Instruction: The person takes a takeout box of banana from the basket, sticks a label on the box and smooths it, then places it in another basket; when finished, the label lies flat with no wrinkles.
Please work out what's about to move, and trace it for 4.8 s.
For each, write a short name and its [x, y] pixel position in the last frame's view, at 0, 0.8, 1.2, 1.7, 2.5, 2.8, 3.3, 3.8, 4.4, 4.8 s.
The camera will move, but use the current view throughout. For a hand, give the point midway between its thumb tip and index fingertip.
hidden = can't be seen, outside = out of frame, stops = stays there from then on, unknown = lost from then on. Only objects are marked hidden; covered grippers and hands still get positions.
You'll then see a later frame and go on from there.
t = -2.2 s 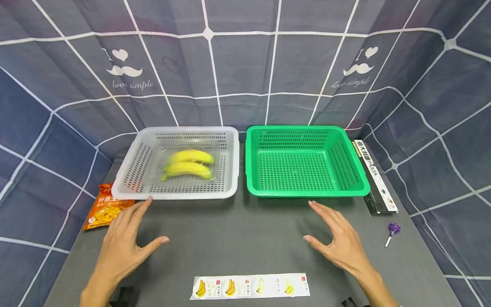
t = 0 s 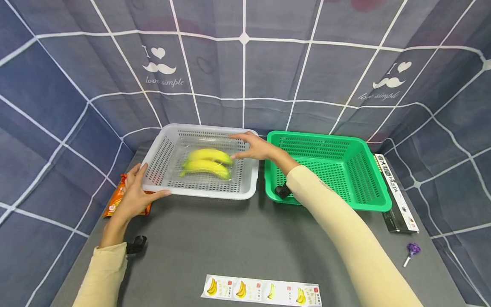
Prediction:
clear plastic takeout box of bananas: [206, 163] [206, 163] [206, 163] [208, 161] [212, 158] [213, 157] [220, 148] [236, 161] [246, 199] [251, 224]
right hand: [227, 147] [220, 155] [220, 156] [221, 150] [226, 144] [228, 143] [243, 136] [266, 149] [280, 185] [287, 209]

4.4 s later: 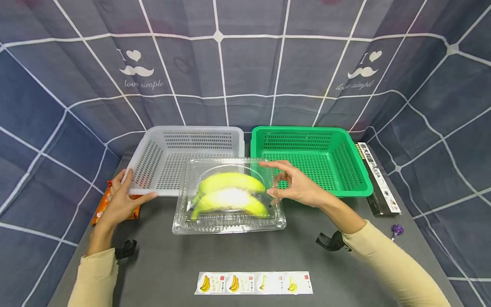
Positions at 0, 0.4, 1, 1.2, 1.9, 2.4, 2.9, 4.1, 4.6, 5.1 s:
clear plastic takeout box of bananas: [229, 195] [235, 219] [243, 233] [245, 232] [248, 230] stops
left hand: [136, 181] [136, 181] [134, 181] [135, 181] [135, 181] [135, 181] [135, 184] [200, 286] [203, 287] [199, 288]
right hand: [262, 179] [270, 201] [273, 221] [275, 222] [276, 220] [276, 221] [275, 219] [275, 216] [275, 217] [281, 221]

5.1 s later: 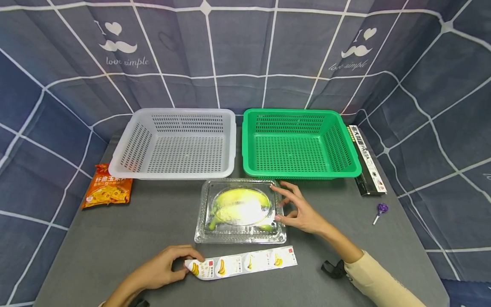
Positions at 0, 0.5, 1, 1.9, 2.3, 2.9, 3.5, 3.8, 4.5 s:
long white strip of banana labels: [242, 263] [241, 264] [241, 263] [241, 256] [250, 226] [255, 206] [256, 188] stops
white banana label sticker: [255, 261] [254, 261] [254, 260] [254, 254] [258, 236] [259, 222] [257, 200] [258, 196] [258, 200]
left hand: [193, 270] [192, 271] [194, 269] [201, 259] [214, 205] [223, 177] [244, 209] [247, 207] [248, 203]

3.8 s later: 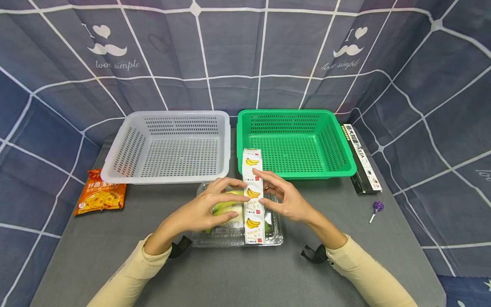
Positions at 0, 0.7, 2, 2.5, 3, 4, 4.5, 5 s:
long white strip of banana labels: [252, 186] [253, 189] [264, 196] [264, 196] [266, 197] [259, 217] [237, 228] [229, 254]
white banana label sticker: [253, 198] [253, 202] [241, 212] stops
left hand: [241, 210] [243, 206] [233, 214] [235, 221] [234, 217] [221, 216] [198, 239] [183, 271]
right hand: [254, 188] [253, 188] [266, 191] [266, 191] [266, 191] [261, 215] [273, 218] [273, 225]

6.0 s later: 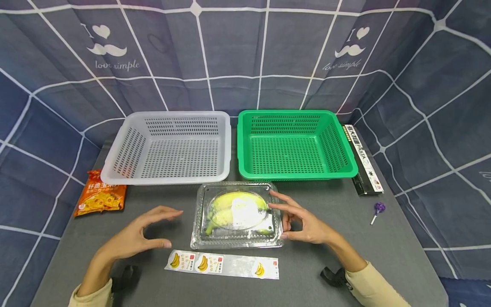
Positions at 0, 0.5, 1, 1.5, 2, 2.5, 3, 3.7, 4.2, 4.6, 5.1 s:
clear plastic takeout box of bananas: [238, 214] [238, 214] [238, 214] [238, 214] [238, 214] [239, 214] [237, 216] [232, 227] [237, 199] [246, 173] [262, 141]
white banana label sticker: [245, 212] [245, 212] [245, 212] [245, 212] [245, 212] [245, 213] [244, 214] [238, 228] [239, 199] [248, 173] [263, 136]
left hand: [172, 231] [196, 211] [198, 210] [199, 210] [201, 207] [202, 206] [201, 207] [191, 213] [191, 185] [206, 159] [224, 130]
right hand: [274, 223] [274, 222] [291, 202] [344, 161] [336, 160] stops

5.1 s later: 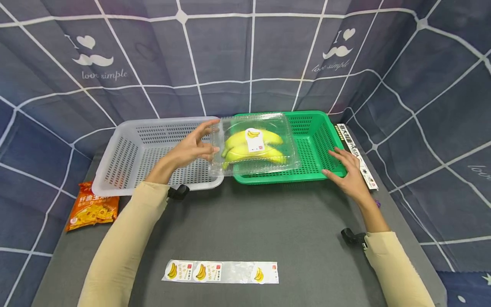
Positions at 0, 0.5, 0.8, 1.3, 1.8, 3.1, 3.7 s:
clear plastic takeout box of bananas: [254, 145] [274, 137] [280, 142] [280, 145] stops
white banana label sticker: [255, 140] [278, 131] [287, 139] [287, 143] stops
left hand: [216, 135] [242, 125] [255, 130] [260, 134] [257, 141] [235, 161] [195, 202]

